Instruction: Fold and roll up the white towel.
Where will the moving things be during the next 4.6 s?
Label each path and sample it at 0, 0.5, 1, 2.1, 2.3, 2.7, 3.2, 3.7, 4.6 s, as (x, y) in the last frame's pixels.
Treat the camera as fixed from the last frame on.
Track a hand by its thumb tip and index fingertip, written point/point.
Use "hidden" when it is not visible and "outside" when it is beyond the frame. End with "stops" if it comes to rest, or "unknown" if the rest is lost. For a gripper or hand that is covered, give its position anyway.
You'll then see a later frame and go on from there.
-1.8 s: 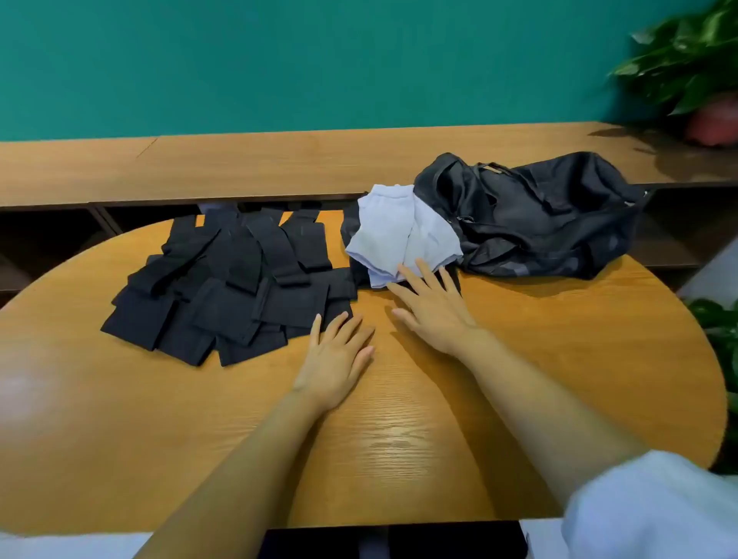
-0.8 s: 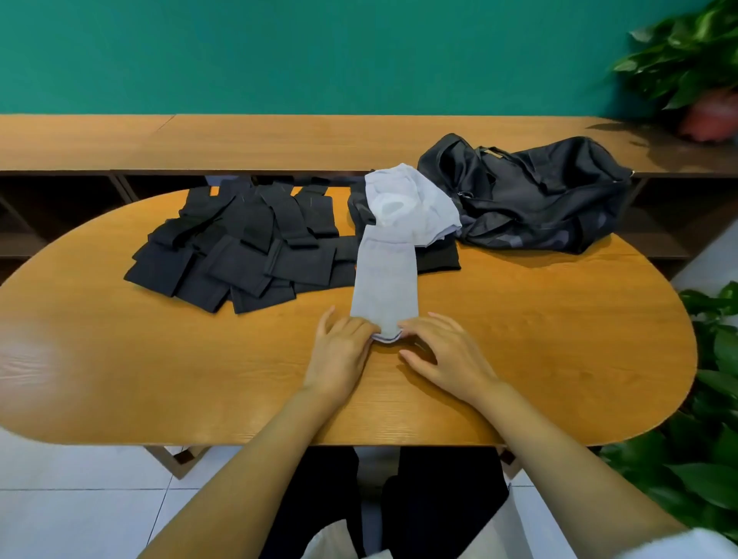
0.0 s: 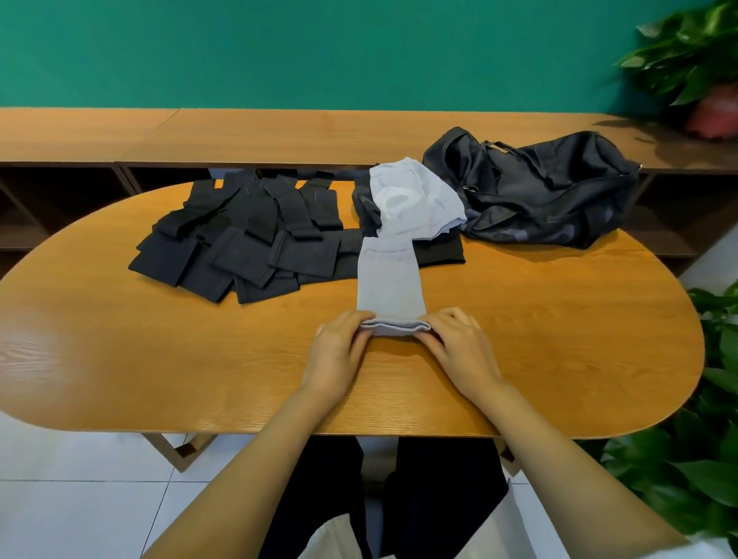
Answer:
white towel-like fabric sleeve: (390, 287) (393, 299) (394, 300) (398, 313) (398, 313) (400, 311) (396, 313) (399, 323) (406, 308)
left hand: (370, 328)/(374, 315) (371, 329)/(368, 318) (389, 347)/(384, 317) (380, 330)/(367, 300) (380, 330)/(366, 299) (388, 336)/(386, 313) (381, 328)/(376, 310) (385, 331)/(365, 294) (381, 321)/(385, 303)
right hand: (416, 332)/(414, 325) (415, 327)/(423, 301) (408, 332)/(403, 322) (418, 327)/(425, 314) (419, 329)/(426, 307) (421, 326)/(414, 315) (400, 341)/(405, 317) (411, 330)/(426, 295) (400, 335)/(399, 312)

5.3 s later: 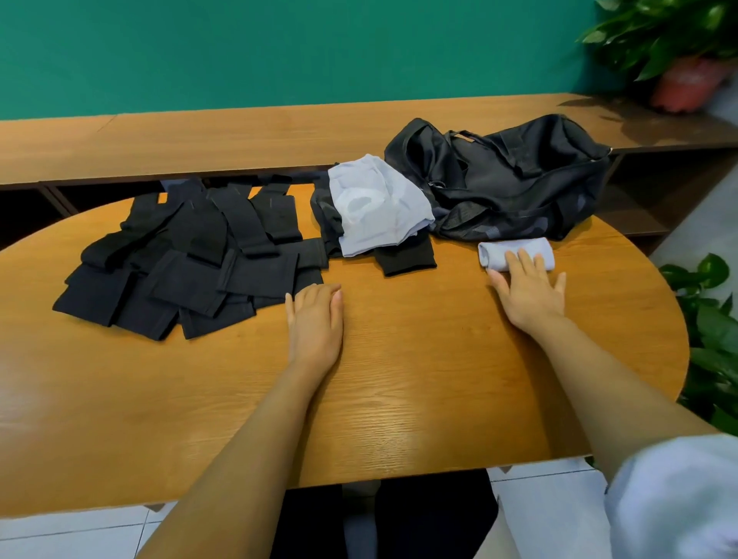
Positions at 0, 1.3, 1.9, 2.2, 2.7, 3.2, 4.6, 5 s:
white towel-like fabric sleeve: (368, 206) (368, 206) (368, 281) (367, 311) (369, 324) (367, 335) (371, 353) (374, 354)
left hand: (335, 292)/(339, 289) (334, 291)/(340, 294) (342, 332)/(346, 316) (344, 371)/(343, 354) (344, 370)/(335, 347) (347, 377)/(344, 366) (354, 374)/(338, 340) (365, 387)/(360, 363)
right hand: (493, 269)/(509, 251) (368, 264)/(370, 241) (375, 346)/(380, 320) (397, 367)/(388, 345) (405, 358)/(408, 346) (400, 368)/(408, 361) (397, 363)/(408, 337) (398, 362)/(407, 343)

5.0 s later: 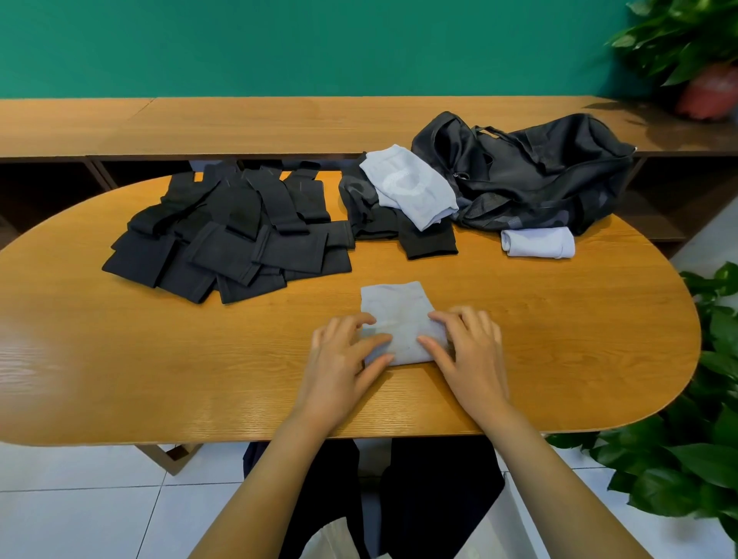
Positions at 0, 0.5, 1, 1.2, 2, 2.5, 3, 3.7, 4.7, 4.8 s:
white towel-like fabric sleeve: (400, 324) (396, 320) (395, 324) (394, 324) (403, 333) (424, 310) (544, 267) stops
white towel-like fabric sleeve: (408, 186) (408, 186) (408, 186) (408, 186) (408, 186) (408, 186) (408, 186) (408, 186) (405, 241) (403, 253)
left hand: (391, 353)/(386, 332) (396, 361)/(388, 321) (390, 349)/(380, 313) (388, 353)/(381, 331) (381, 339)/(382, 329) (375, 314)/(370, 291) (374, 288)/(365, 276) (371, 284)/(364, 274) (384, 297)/(375, 258) (387, 305)/(391, 287)
right hand: (422, 333)/(430, 318) (408, 348)/(409, 330) (411, 357)/(414, 320) (412, 351)/(417, 324) (410, 315)/(430, 280) (405, 328)/(411, 315) (522, 276)/(531, 267) (459, 251)/(466, 236) (396, 289)/(389, 298) (393, 302)/(384, 307)

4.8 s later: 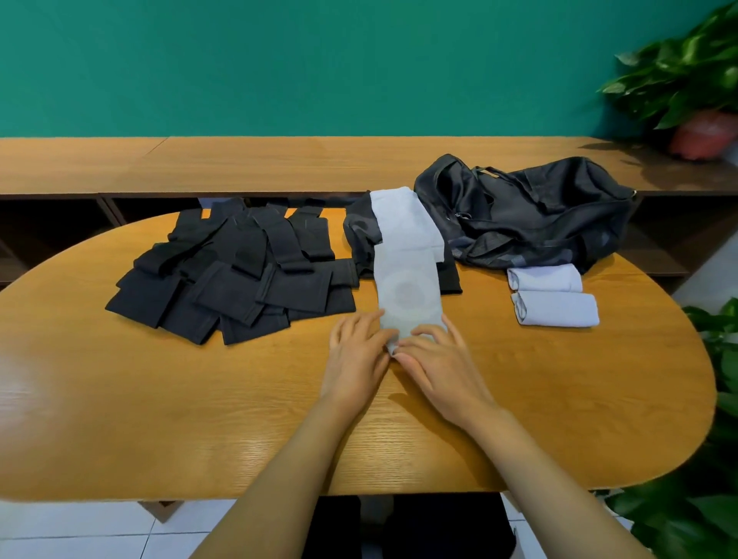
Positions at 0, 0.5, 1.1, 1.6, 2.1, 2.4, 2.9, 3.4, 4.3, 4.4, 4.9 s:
white towel-like fabric sleeve: (408, 295) (404, 333) (406, 351) (401, 361) (408, 355) (407, 355) (398, 368) (396, 377) (398, 367) (400, 365) (412, 368)
left hand: (392, 348)/(396, 329) (380, 383)/(384, 370) (382, 382)/(375, 387) (380, 390)/(381, 367) (402, 414)/(396, 376) (399, 404)/(394, 378) (398, 398)/(387, 354) (384, 384)/(377, 362) (395, 405)/(387, 373) (387, 404)/(383, 368) (384, 393)/(380, 366)
right hand: (399, 348)/(389, 350) (434, 392)/(429, 373) (435, 383)/(438, 372) (426, 395)/(423, 372) (417, 401)/(415, 381) (414, 408)/(419, 375) (423, 395)/(427, 383) (424, 402)/(412, 380) (417, 401)/(417, 368) (417, 399)/(420, 363) (432, 394)/(434, 364)

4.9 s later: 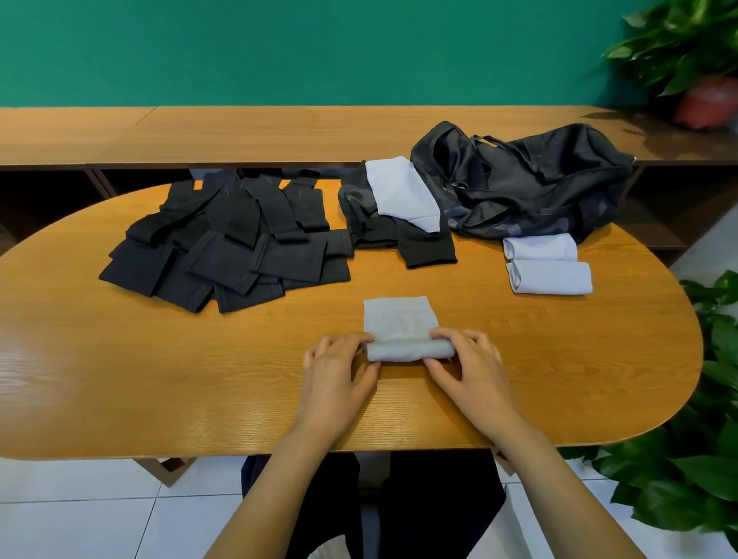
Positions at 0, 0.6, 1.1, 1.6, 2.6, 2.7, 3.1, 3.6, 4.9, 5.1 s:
white towel-like fabric sleeve: (405, 332) (412, 348) (396, 340) (393, 326) (546, 239) stops
white towel-like fabric sleeve: (402, 194) (402, 194) (402, 194) (402, 194) (402, 194) (402, 194) (402, 194) (402, 194) (400, 268) (400, 291)
left hand: (377, 357)/(374, 331) (393, 352)/(394, 339) (385, 337)/(361, 304) (379, 319)/(371, 301) (360, 305)/(349, 290) (360, 305)/(349, 290) (360, 305)/(350, 290) (344, 292)/(338, 283) (380, 323)/(387, 312) (390, 339)/(395, 334)
right hand: (424, 358)/(427, 329) (427, 329)/(446, 312) (413, 359)/(407, 341) (418, 373)/(417, 369) (535, 264)/(545, 261) (531, 261)/(546, 245) (512, 262)/(520, 240) (425, 244)/(430, 229) (415, 331)/(422, 299) (427, 354)/(426, 331)

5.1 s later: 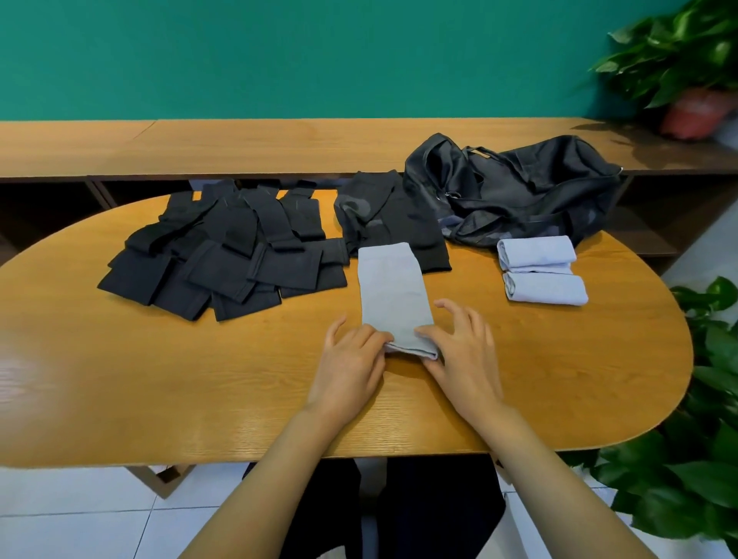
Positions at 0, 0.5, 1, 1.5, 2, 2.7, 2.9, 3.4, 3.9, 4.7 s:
white towel-like fabric sleeve: (394, 299) (394, 301) (391, 319) (387, 324) (388, 323) (396, 315) (390, 314) (392, 341) (396, 333) (406, 349)
left hand: (383, 346)/(389, 340) (374, 347)/(375, 343) (369, 341)/(362, 321) (359, 354)/(376, 348) (383, 351)/(376, 349) (375, 348)/(378, 330) (374, 341)/(370, 321) (371, 336)/(354, 311) (394, 354)/(384, 336) (382, 343)/(370, 315)
right hand: (421, 361)/(420, 337) (423, 352)/(421, 339) (421, 339)/(433, 316) (416, 344)/(411, 338) (397, 370)/(397, 335) (405, 355)/(411, 326) (419, 344)/(417, 327) (420, 341)/(431, 349) (407, 351)/(407, 333) (426, 336)/(437, 310)

